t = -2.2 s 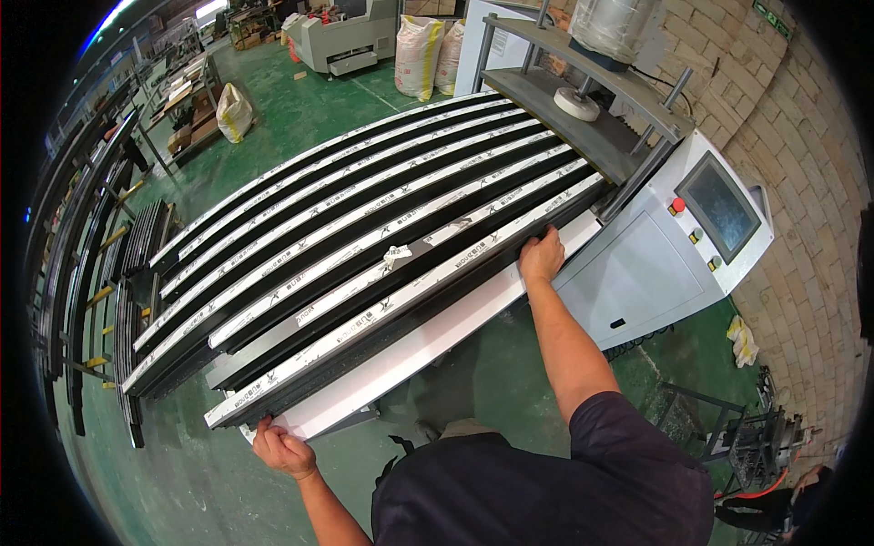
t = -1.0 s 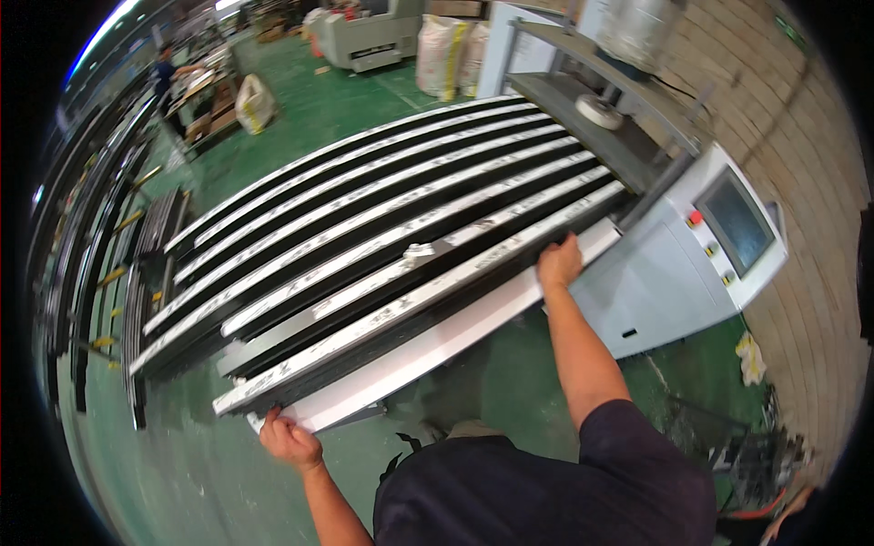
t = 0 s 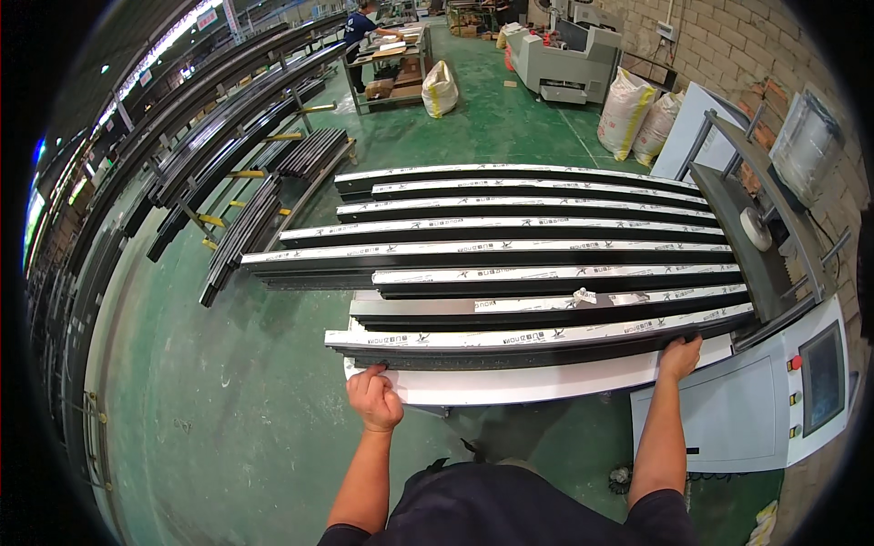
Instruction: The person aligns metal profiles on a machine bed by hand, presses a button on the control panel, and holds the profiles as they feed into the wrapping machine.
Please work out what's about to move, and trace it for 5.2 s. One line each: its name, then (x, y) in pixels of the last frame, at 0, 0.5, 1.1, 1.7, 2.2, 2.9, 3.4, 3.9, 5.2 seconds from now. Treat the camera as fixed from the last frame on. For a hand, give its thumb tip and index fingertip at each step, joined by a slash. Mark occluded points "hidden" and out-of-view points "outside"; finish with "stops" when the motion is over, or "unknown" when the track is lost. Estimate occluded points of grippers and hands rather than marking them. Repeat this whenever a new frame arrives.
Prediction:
stack of black metal profiles with white film: (537, 345) (535, 346) (540, 340) (530, 332) (534, 331) (526, 331) (540, 327) (545, 322) (559, 328)
left hand: (388, 389)/(387, 387) (382, 385)/(385, 384) (190, 418)/(315, 401) outside outside (348, 454)/(366, 408) (396, 393)/(390, 385) (397, 391)/(388, 376) (397, 393)/(387, 376)

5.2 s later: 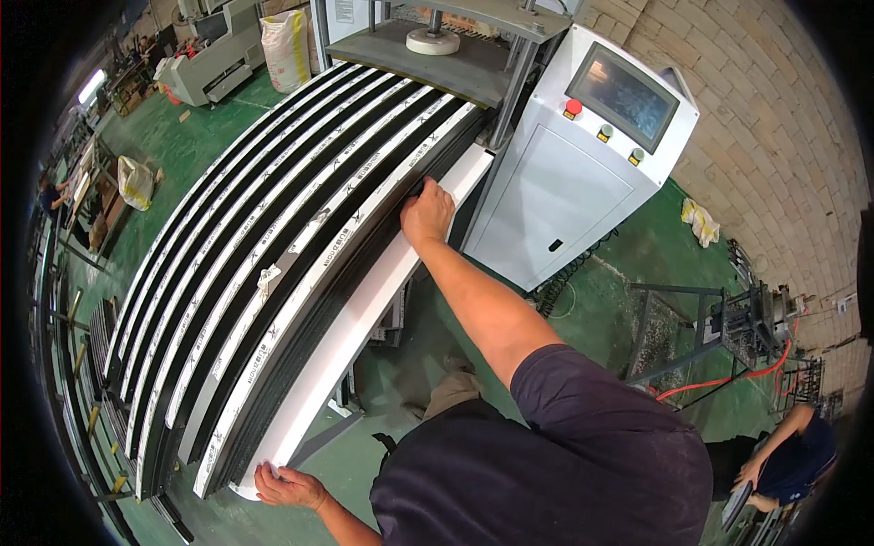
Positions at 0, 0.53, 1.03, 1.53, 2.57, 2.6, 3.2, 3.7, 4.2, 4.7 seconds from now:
stack of black metal profiles with white film: (303, 304) (303, 305) (303, 306) (304, 307) (315, 289) (315, 288) (309, 276) stops
left hand: (278, 469)/(262, 464) (279, 468)/(264, 464) (279, 467)/(264, 464) (263, 466)/(263, 467) (242, 474)/(242, 476) (241, 475)/(241, 477) (230, 475)/(224, 476) stops
right hand: (416, 199)/(426, 181) (416, 199)/(427, 181) (417, 200)/(427, 181) (418, 199)/(429, 180) (407, 227)/(407, 214) (407, 228)/(407, 217) (403, 232)/(403, 229) stops

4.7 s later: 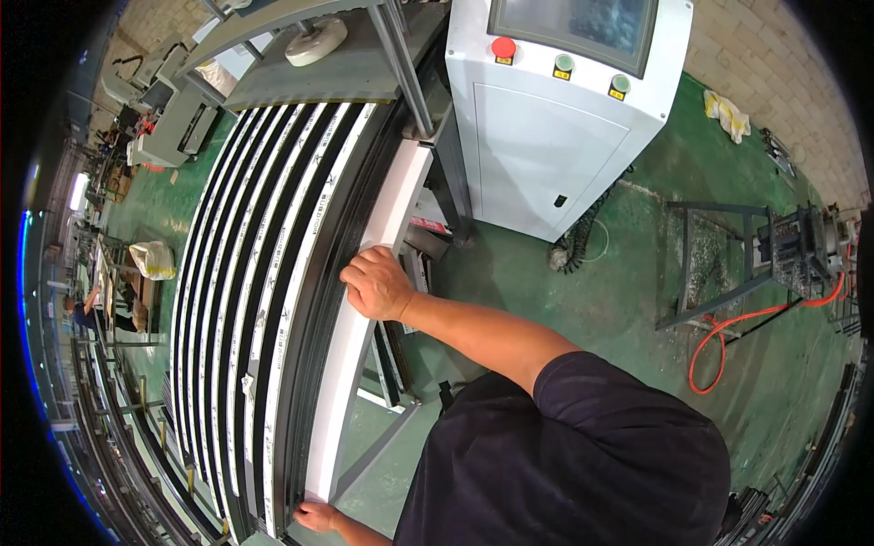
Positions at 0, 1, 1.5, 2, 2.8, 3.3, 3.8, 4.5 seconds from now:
stack of black metal profiles with white film: (295, 333) (295, 350) (296, 351) (302, 356) (303, 358) (304, 357) (304, 357) (315, 354)

